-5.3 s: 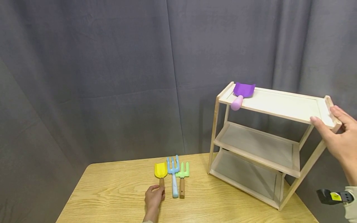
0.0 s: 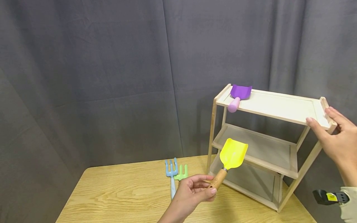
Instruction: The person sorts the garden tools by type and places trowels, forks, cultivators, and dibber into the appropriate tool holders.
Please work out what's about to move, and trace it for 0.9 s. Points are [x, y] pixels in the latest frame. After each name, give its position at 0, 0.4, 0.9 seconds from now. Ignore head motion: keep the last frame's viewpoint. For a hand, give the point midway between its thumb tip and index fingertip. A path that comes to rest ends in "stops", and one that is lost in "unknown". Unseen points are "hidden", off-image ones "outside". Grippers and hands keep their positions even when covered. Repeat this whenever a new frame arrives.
yellow trowel with wooden handle: [229, 163] [235, 158] [243, 151]
left hand: [214, 180] [220, 175] [227, 169]

